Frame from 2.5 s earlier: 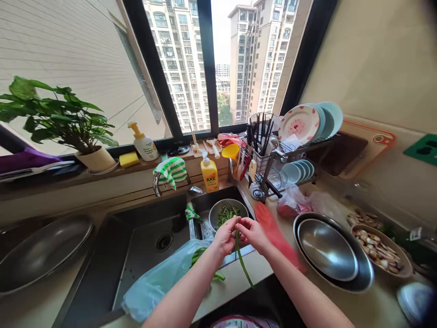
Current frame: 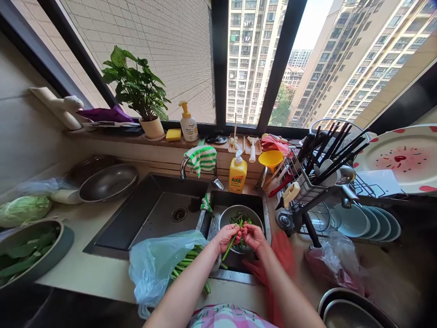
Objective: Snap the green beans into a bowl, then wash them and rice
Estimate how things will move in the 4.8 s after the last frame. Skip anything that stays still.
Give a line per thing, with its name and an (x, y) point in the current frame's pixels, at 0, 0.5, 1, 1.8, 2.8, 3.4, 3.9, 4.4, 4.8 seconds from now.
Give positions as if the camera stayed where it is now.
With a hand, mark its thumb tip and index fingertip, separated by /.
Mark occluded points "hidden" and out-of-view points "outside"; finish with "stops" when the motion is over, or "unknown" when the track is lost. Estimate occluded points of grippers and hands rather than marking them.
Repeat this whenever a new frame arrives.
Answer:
long green vegetable stalk: (231, 242) (237, 230) (237, 228) (241, 229) hidden hidden hidden hidden hidden
long green vegetable stalk: hidden hidden hidden hidden hidden (212, 261) (267, 278) (261, 277) (270, 283)
left hand: (243, 227)/(242, 231) (241, 224)/(236, 227) (244, 226)/(237, 228) (245, 235)/(243, 238) (242, 227)/(237, 218) (202, 278)/(207, 269) (257, 299)/(260, 293) (281, 291)/(276, 289) (285, 287)/(280, 284)
right hand: (243, 226)/(244, 226) (239, 231)/(238, 233) (240, 231)/(241, 236) (242, 229)/(244, 233) (247, 232)/(247, 227) (222, 264)/(223, 264) (307, 306)/(314, 317) (294, 319)/(293, 325) outside

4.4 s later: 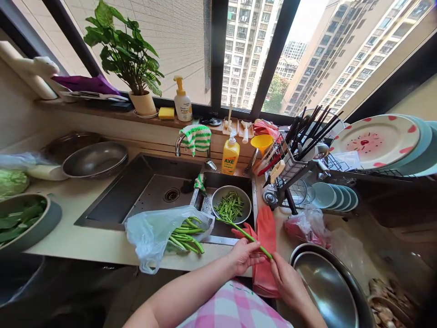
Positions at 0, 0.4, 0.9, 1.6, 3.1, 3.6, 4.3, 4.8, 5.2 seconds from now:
long green vegetable stalk: (247, 236) (255, 235) (160, 239) (220, 186) (223, 189) (229, 190) (232, 192) (227, 190) (226, 192)
left hand: (263, 243)/(259, 243) (266, 236)/(262, 237) (182, 240)/(183, 239) (236, 201)/(232, 205) (231, 197)/(228, 200) (232, 199)/(230, 199) (233, 203)/(232, 201) (228, 193)/(228, 194) (230, 197)/(230, 199)
right hand: (271, 262)/(270, 267) (306, 266)/(301, 269) (185, 239)/(181, 230) (233, 206)/(228, 205) (235, 196)/(235, 203) (231, 197)/(232, 201) (232, 196)/(233, 196) (230, 195)/(228, 195) (233, 191)/(232, 191)

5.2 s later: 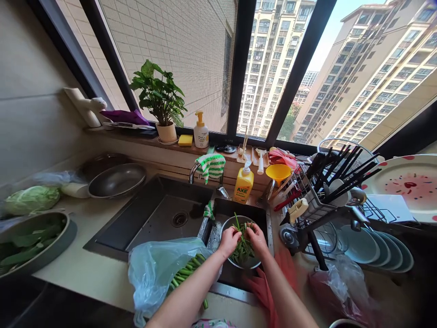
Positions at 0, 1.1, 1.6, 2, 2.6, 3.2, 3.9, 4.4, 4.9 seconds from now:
long green vegetable stalk: (238, 226) (240, 228) (249, 239) hidden hidden hidden hidden hidden hidden
branched green vegetable stalk: hidden hidden hidden hidden (202, 284) (236, 299) (183, 300) (153, 320) (137, 310)
left hand: (242, 233)/(242, 235) (241, 223)/(237, 227) (244, 244)/(247, 237) (199, 260)/(205, 256) (184, 302)/(185, 305) (243, 325)/(247, 316) (208, 303)/(210, 301) (178, 305)/(180, 303) (155, 309)/(156, 307)
right hand: (246, 226)/(245, 226) (241, 232)/(242, 236) (244, 238)/(245, 236) (225, 262)/(224, 263) (216, 290)/(220, 283) outside (228, 310)/(227, 317) (212, 289)/(213, 300) (202, 289)/(203, 291)

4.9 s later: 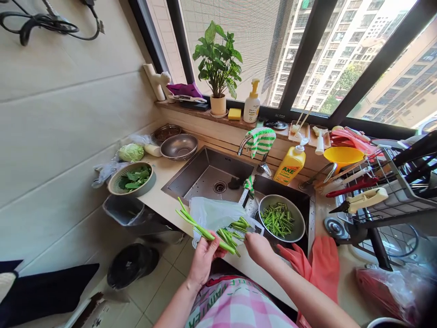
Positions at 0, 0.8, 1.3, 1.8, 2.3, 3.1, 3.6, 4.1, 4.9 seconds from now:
branched green vegetable stalk: (206, 234) (271, 197) (274, 199) (271, 195) (277, 196) (276, 198) (276, 203) (275, 199) (281, 202)
left hand: (219, 238)/(217, 238) (292, 214)/(282, 212) (292, 210)/(284, 210) (287, 203)/(283, 203) (289, 206)/(284, 204) (288, 208)/(283, 208) (287, 215)/(282, 214) (288, 207)/(282, 205) (289, 209)/(284, 209)
right hand: (245, 240)/(245, 242) (286, 222)/(280, 224) (293, 209)/(289, 216) (291, 209)/(289, 216) (289, 209)/(289, 216) (284, 211)/(277, 212) (286, 211)/(282, 216) (285, 212)/(281, 217) (288, 210)/(285, 215)

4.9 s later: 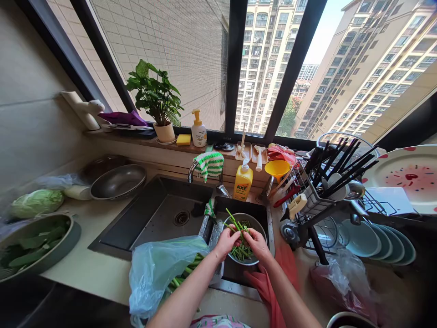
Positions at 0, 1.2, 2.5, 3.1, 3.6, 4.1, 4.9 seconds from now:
branched green vegetable stalk: (236, 225) (238, 225) (233, 229) (232, 233) (239, 231) (237, 236) (242, 237)
left hand: (243, 232)/(240, 231) (245, 233)/(242, 227) (240, 233)/(236, 234) (242, 237)/(235, 243) (241, 236)/(238, 237) stops
right hand: (243, 232)/(243, 238) (241, 234)/(239, 232) (239, 239)/(237, 244) (240, 244)/(240, 252) (245, 242)/(246, 247) (247, 238)/(245, 242) (247, 236)/(246, 243)

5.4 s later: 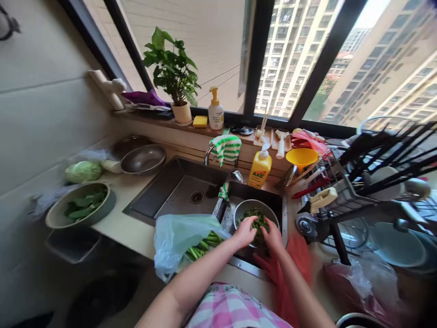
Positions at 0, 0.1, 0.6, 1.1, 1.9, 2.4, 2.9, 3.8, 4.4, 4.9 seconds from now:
short green vegetable stalk: hidden hidden hidden hidden (213, 270) (219, 275) (192, 252) (249, 206) (254, 214) (254, 213)
left hand: (256, 233)/(259, 221) (255, 252)/(264, 246) (187, 272)/(187, 252) (175, 258)/(176, 234) (208, 262)/(209, 263) (220, 279)/(223, 278) (198, 251)/(197, 255) (259, 221)/(255, 217) (259, 232)/(256, 220) (257, 216)/(251, 217)
right hand: (261, 227)/(261, 219) (256, 229)/(254, 225) (209, 253)/(206, 255) (202, 248)/(205, 246) (221, 274)/(222, 281) (255, 272)/(256, 283) (210, 252)/(207, 251) (256, 223)/(251, 226) (258, 219)/(256, 221) (258, 223)/(254, 227)

